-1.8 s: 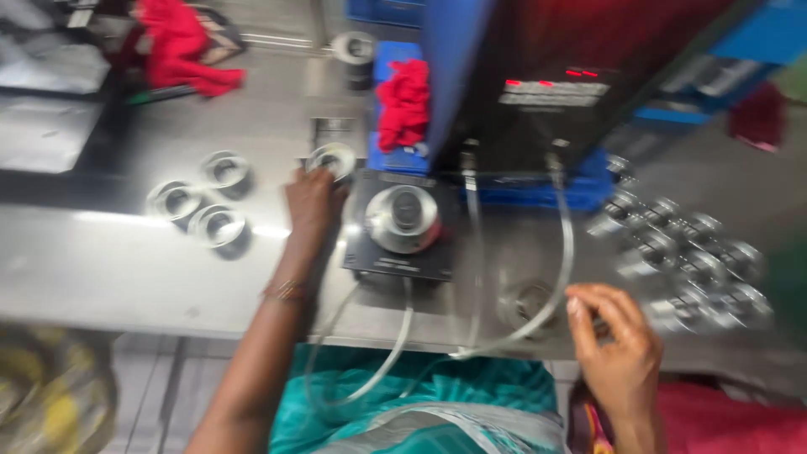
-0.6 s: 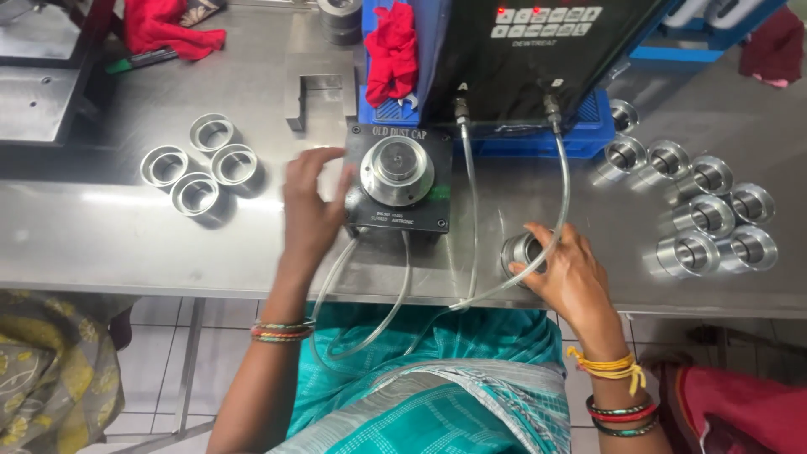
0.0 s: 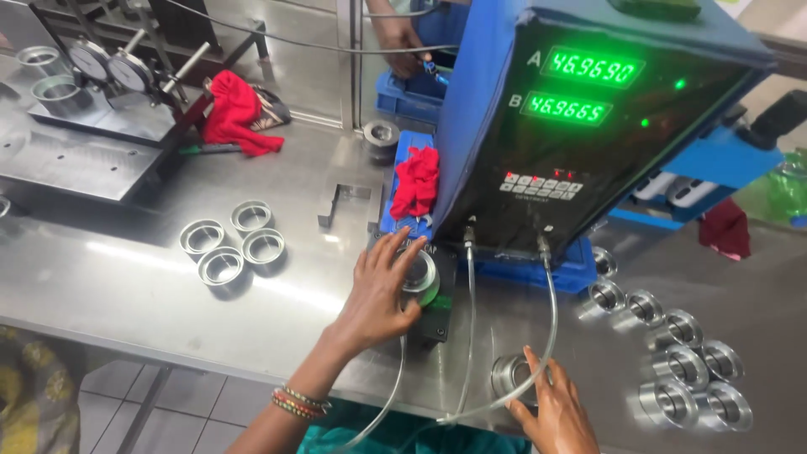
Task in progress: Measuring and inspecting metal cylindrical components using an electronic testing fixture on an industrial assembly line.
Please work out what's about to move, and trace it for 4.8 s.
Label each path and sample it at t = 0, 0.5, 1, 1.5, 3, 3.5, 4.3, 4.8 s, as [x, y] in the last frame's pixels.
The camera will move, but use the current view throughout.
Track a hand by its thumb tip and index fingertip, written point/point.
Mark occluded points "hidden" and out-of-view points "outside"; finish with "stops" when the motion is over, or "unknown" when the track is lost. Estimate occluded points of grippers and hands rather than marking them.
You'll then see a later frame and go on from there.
metal cylindrical cap: [416, 271] [423, 263] [334, 218] [342, 215] [269, 249] stops
metal cylindrical cap: [514, 376] [591, 359] [406, 268] [404, 267] [414, 271] [421, 279] [412, 270] [364, 208]
metal cylindrical cap: [670, 404] [670, 404] [670, 404] [670, 404] [531, 383] [521, 381] [573, 367] [435, 268]
left hand: [414, 304]/[422, 238] [435, 298]/[423, 223] [360, 239]/[332, 193] [348, 240]/[351, 226] [439, 292]/[407, 242] [423, 306]/[430, 254] [433, 300]/[410, 237] [401, 246]/[380, 176]
right hand: [510, 401]/[529, 344] [565, 362]/[599, 326] [384, 287]/[401, 239] [456, 325]/[469, 285] [520, 405]/[534, 353] [521, 400]/[525, 348] [545, 356]/[590, 348] [411, 279]/[450, 241]

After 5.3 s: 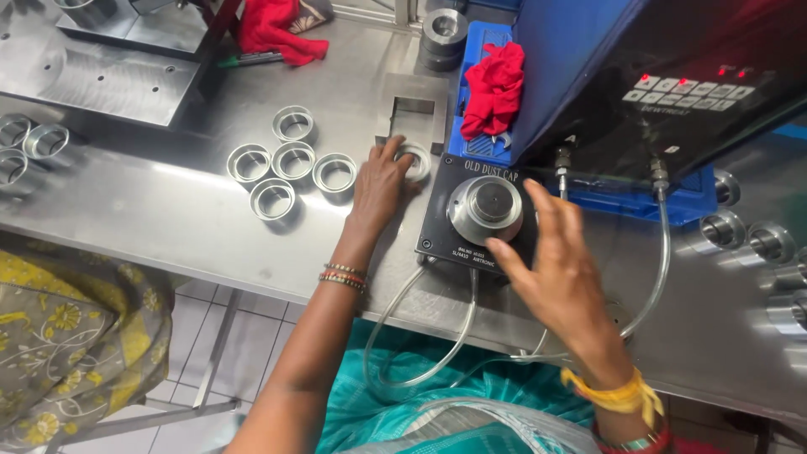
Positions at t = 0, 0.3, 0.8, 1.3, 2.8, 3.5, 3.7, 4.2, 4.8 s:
metal cylindrical cap: [410, 163] [406, 125] [381, 141] [321, 136] [328, 135] stops
metal cylindrical cap: [492, 202] [492, 202] [492, 202] [492, 202] [506, 200] [505, 177] [439, 130] [406, 161] [408, 126]
metal cylindrical cap: hidden hidden outside [720, 325] [595, 300] [640, 227] [515, 190] [496, 195] [496, 195]
left hand: [420, 195]/[415, 160] [405, 146]/[413, 138] [391, 168]/[376, 165] [326, 160]/[319, 143] [526, 229]/[500, 166] [526, 220]/[504, 132] [469, 158]/[431, 89] [417, 187]/[412, 157] [404, 146]/[411, 135]
right hand: [488, 245]/[529, 182] [565, 309]/[583, 268] [758, 318]/[800, 306] [689, 327]/[752, 305] [796, 294]/[756, 257] [629, 224]/[655, 194] [489, 195]/[524, 159] [518, 255]/[548, 201] [584, 329]/[589, 305]

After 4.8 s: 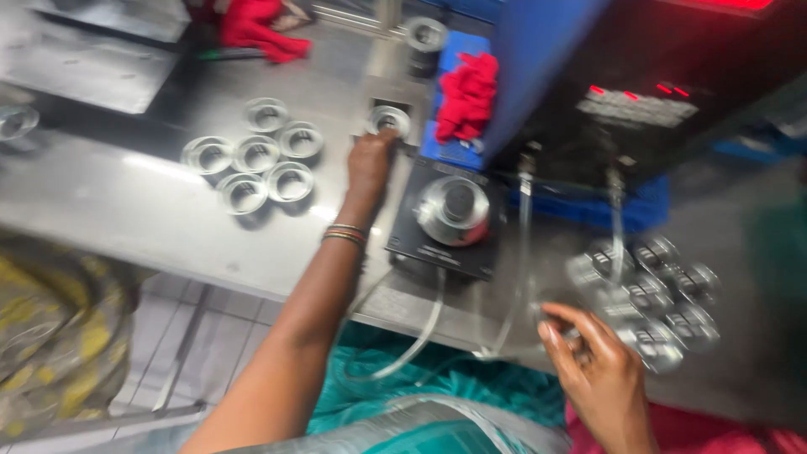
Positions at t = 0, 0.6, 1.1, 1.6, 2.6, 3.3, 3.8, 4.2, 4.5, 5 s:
metal cylindrical cap: [388, 124] [338, 152] [327, 148] [315, 152] stops
metal cylindrical cap: [456, 202] [456, 202] [456, 202] [472, 201] [389, 174] [382, 120] [361, 196] [337, 201] [309, 207] [309, 207]
metal cylindrical cap: [653, 346] [660, 337] [586, 300] [581, 314] [453, 201] [477, 193] [477, 193] [477, 193] [477, 193] [473, 207]
metal cylindrical cap: [692, 325] [692, 325] [692, 325] [692, 325] [692, 325] [692, 325] [669, 342] [627, 318] [580, 302] [588, 319]
left hand: [385, 144]/[392, 133] [362, 170]/[337, 140] [348, 171]/[344, 146] [493, 238]/[470, 176] [403, 199]/[390, 145] [383, 145]/[387, 136] [382, 218]/[360, 201] [349, 210]/[365, 172] [372, 206]/[385, 178] [487, 240]/[465, 174]
right hand: [547, 330]/[553, 307] [627, 326]/[689, 325] [558, 316]/[594, 272] [562, 323]/[597, 286] [436, 223]/[461, 174] [601, 336]/[607, 316] [639, 337]/[686, 336] [599, 319]/[638, 292] [550, 309]/[591, 273] [569, 324]/[607, 292]

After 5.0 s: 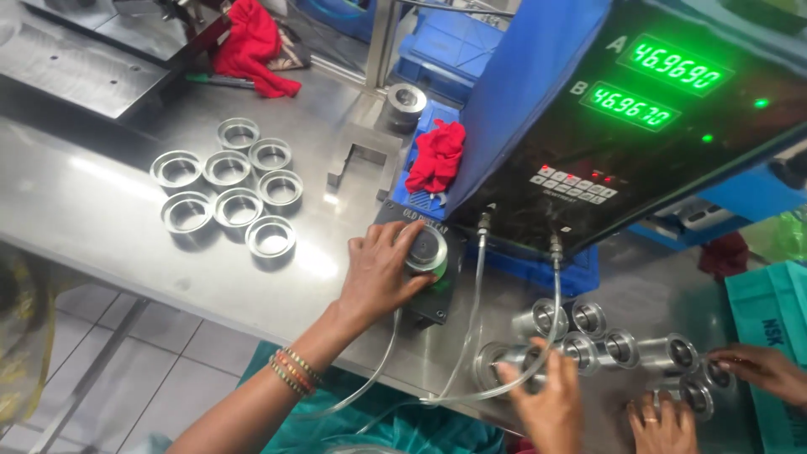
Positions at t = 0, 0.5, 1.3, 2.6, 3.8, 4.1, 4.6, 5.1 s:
metal cylindrical cap: [422, 248] [403, 191] [352, 168] [269, 201] [251, 200] stops
metal cylindrical cap: [520, 366] [462, 266] [417, 238] [417, 238] [396, 187] [329, 203] [356, 170] [320, 214]
metal cylindrical cap: [576, 352] [576, 352] [576, 352] [507, 350] [480, 280] [403, 242] [417, 238] [417, 238]
left hand: [434, 281]/[419, 219] [423, 231]/[416, 164] [348, 185]/[359, 180] [294, 220]/[272, 184] [414, 223]/[404, 154] [345, 229]/[333, 180] [353, 189]/[362, 182] [338, 234]/[318, 228]
right hand: [502, 368]/[537, 340] [428, 282]/[461, 236] [463, 352]/[477, 316] [689, 393]/[678, 381] [450, 293]/[489, 247] [385, 261]/[407, 214] [455, 348]/[471, 310] [566, 353]/[583, 333]

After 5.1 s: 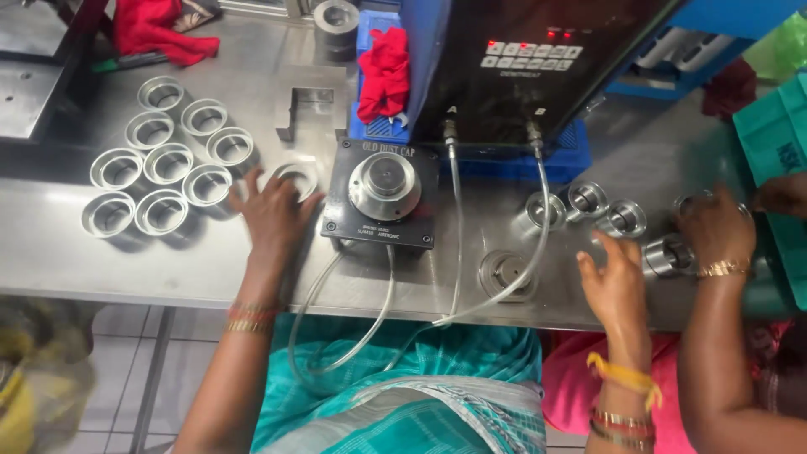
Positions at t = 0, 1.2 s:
metal cylindrical cap: [295, 183] [228, 229]
metal cylindrical cap: [625, 219] [525, 263]
left hand: [321, 198]/[299, 198] [328, 187]/[331, 169]
right hand: [582, 254]/[596, 231] [516, 282]/[544, 233]

